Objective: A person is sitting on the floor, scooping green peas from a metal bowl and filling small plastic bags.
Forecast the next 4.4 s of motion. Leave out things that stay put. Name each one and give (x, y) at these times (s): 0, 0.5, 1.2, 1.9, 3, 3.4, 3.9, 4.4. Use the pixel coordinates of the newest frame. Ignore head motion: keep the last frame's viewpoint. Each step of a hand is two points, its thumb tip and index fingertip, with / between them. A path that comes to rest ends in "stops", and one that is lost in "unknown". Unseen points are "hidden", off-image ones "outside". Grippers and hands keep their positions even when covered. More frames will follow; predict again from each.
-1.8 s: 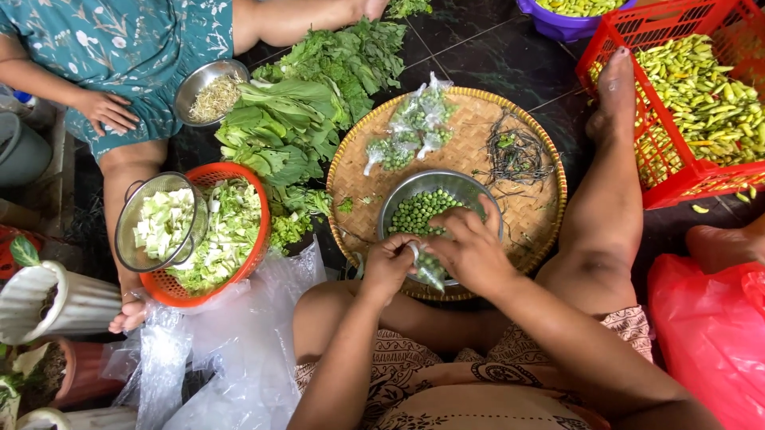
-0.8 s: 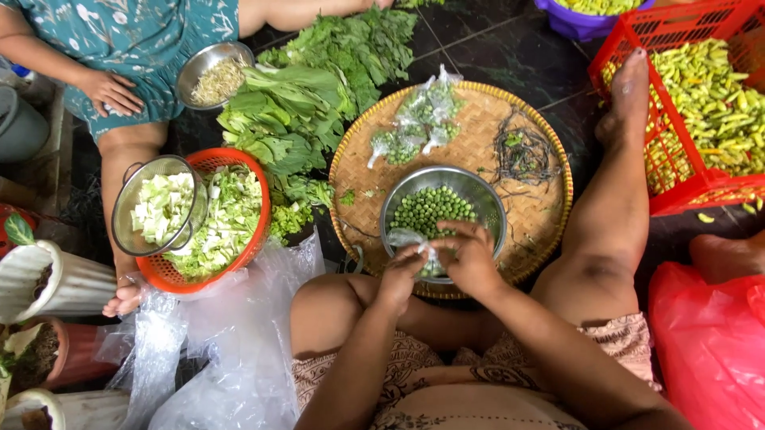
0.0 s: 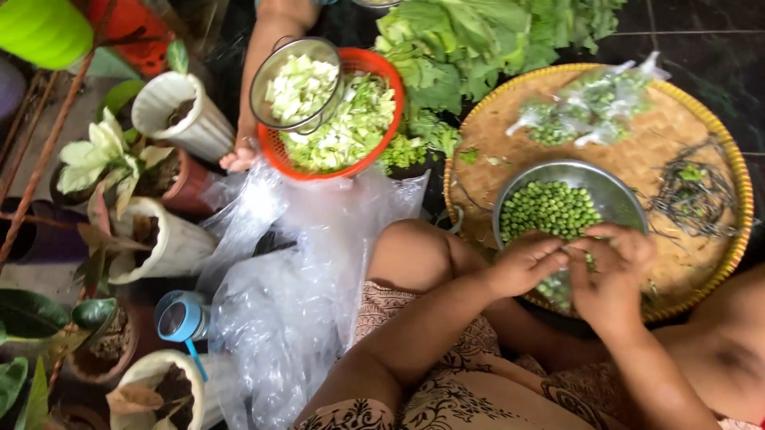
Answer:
small clear plastic bag of peas: (558, 282) (554, 259) (683, 130) stops
small clear plastic bag of peas: hidden hidden hidden (476, 216) (547, 231) (529, 227) (536, 223) (508, 212)
left hand: (565, 258)/(565, 261) (548, 262)/(550, 238) (389, 190)/(389, 193) (564, 233)/(552, 224) (526, 243)/(528, 242) (525, 248)/(524, 236) (513, 240)/(510, 225) (515, 240)/(513, 235)
right hand: (574, 254)/(572, 248) (569, 229)/(575, 221) (557, 223)/(548, 207) (556, 232)/(564, 239) (544, 260)/(538, 260) (553, 238)/(552, 234) (541, 243)/(534, 246) (526, 243)/(519, 233)

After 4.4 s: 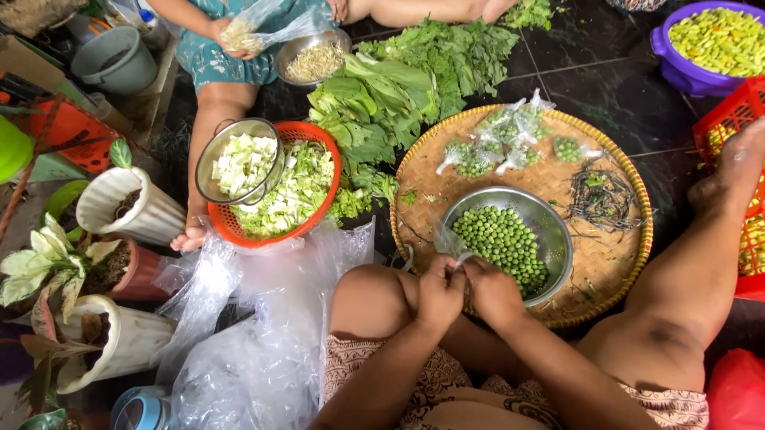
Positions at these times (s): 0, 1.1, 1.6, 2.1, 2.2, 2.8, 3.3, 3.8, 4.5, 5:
small clear plastic bag of peas: (451, 246) (457, 253) (452, 241) (489, 246) (490, 245) (481, 248) (481, 257) (485, 256) (473, 247) (484, 238)
left hand: (460, 271)/(459, 266) (446, 260)/(448, 225) (457, 251)/(445, 220) (502, 260)/(492, 212) (492, 246)/(486, 222) (482, 248)/(475, 226) (490, 266)/(486, 234) (490, 267)/(478, 223) (473, 257)/(466, 272) (471, 255)/(472, 257)
right hand: (472, 271)/(465, 263) (473, 274)/(475, 258) (498, 254)/(504, 234) (492, 239)/(485, 228) (494, 223)/(484, 219) (507, 271)/(505, 269) (484, 253)/(477, 253) (486, 242)/(496, 246) (485, 277)/(461, 236) (506, 220)/(510, 203)

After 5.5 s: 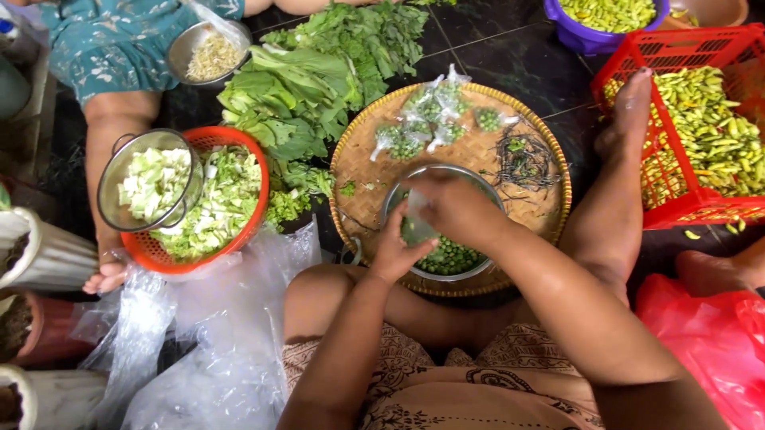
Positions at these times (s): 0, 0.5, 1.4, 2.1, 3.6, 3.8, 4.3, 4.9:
small clear plastic bag of peas: (415, 222) (416, 217) (433, 229) (448, 237) (433, 261) (435, 263) (431, 237) (432, 264)
left hand: (439, 241)/(413, 201) (444, 240)/(420, 202) (426, 224)/(423, 226) (446, 247)/(433, 253) (420, 241)/(423, 237) (420, 248)/(424, 239) (420, 246)/(424, 240) (429, 254)/(430, 250)
right hand: (421, 211)/(399, 185) (420, 217)/(416, 196) (456, 199)/(450, 210) (507, 207)/(494, 206) (445, 244)/(435, 243) (437, 236)/(435, 221) (423, 258)/(429, 251) (440, 248)/(437, 247)

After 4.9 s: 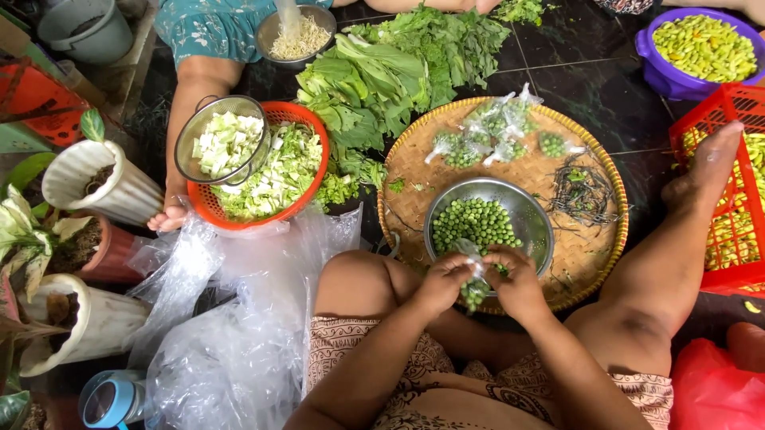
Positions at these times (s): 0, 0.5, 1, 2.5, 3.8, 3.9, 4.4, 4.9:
small clear plastic bag of peas: (473, 281) (470, 275) (460, 294) (471, 132) stops
small clear plastic bag of peas: hidden hidden hidden hidden (350, 198) (377, 188) (450, 247) (459, 245)
left hand: (475, 270)/(477, 266) (479, 269)/(476, 274) (460, 272)/(473, 246) (305, 207)/(283, 208) (345, 208)/(342, 207) (379, 214)/(380, 210) (494, 291)/(485, 263) (472, 282)/(477, 278)
right hand: (487, 266)/(484, 264) (475, 268)/(477, 271) (464, 281)/(466, 284) (483, 287)/(486, 268) (479, 276)/(477, 260) (473, 267)/(468, 256) (515, 263)/(514, 253) (485, 273)/(484, 265)

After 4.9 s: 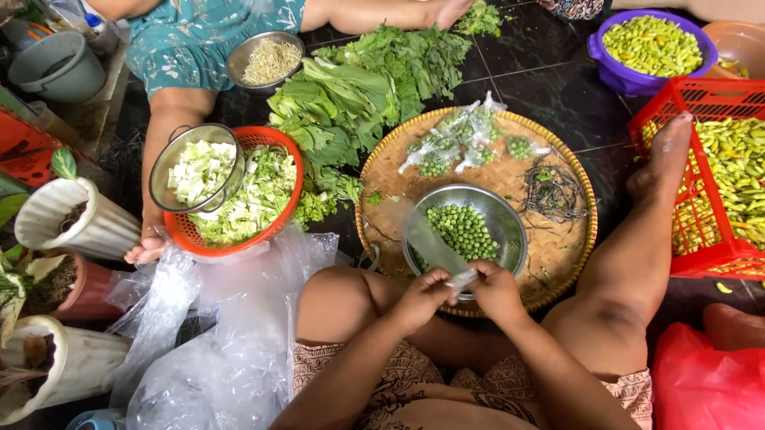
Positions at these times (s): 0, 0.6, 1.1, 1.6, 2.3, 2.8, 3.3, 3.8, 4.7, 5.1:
small clear plastic bag of peas: (438, 252) (435, 253) (438, 257) (447, 254) (431, 254) (415, 240) (427, 237) (456, 228) (457, 249) (455, 265)
left hand: (453, 288)/(457, 283) (458, 299)/(452, 287) (459, 290)/(453, 281) (443, 274)/(435, 264) (443, 289)/(428, 225) (414, 250)/(409, 216) (426, 250)/(422, 215) (475, 240)/(458, 206) (460, 244)/(461, 223) (461, 253)/(469, 241)
right hand: (466, 278)/(464, 270) (474, 272)/(472, 269) (470, 269)/(466, 271) (465, 271)/(465, 267) (443, 257)/(433, 248) (439, 271)/(433, 235) (463, 244)/(457, 230) (462, 227)/(450, 217) (460, 244)/(459, 234) (475, 262)/(443, 253)

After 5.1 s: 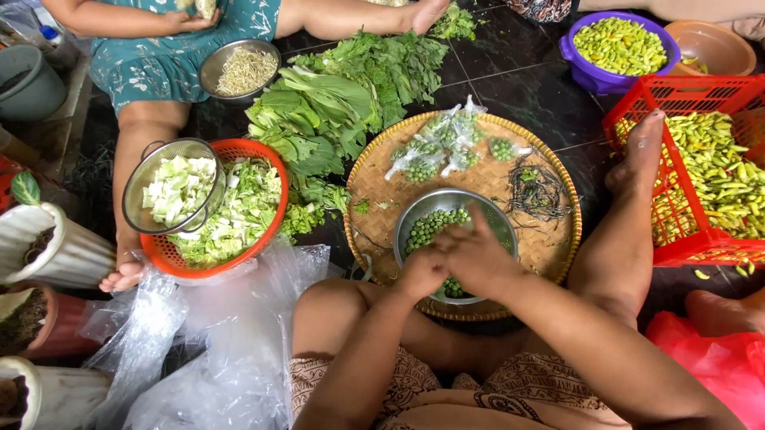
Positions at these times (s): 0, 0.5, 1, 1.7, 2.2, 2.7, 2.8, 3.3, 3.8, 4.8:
small clear plastic bag of peas: (440, 269) (445, 238) (444, 269) (458, 293) (434, 245) (433, 270) (435, 273) (426, 266) (440, 272) hidden
left hand: (445, 256)/(451, 243) (443, 251)/(449, 251) (448, 269)/(448, 269) (450, 254)/(457, 250) (421, 249)/(428, 248) (434, 267)/(436, 265) (434, 263)/(435, 263) (426, 260)/(427, 265) (451, 284)/(444, 262) (303, 249)/(292, 252)
right hand: (460, 264)/(428, 258) (486, 199)/(480, 184) (491, 249)/(485, 252) (463, 250)/(452, 247) (432, 266)/(439, 256) (441, 257)/(445, 252) (442, 258)/(442, 255) (429, 269)/(430, 267) (440, 263)/(440, 265) (444, 206)/(440, 199)

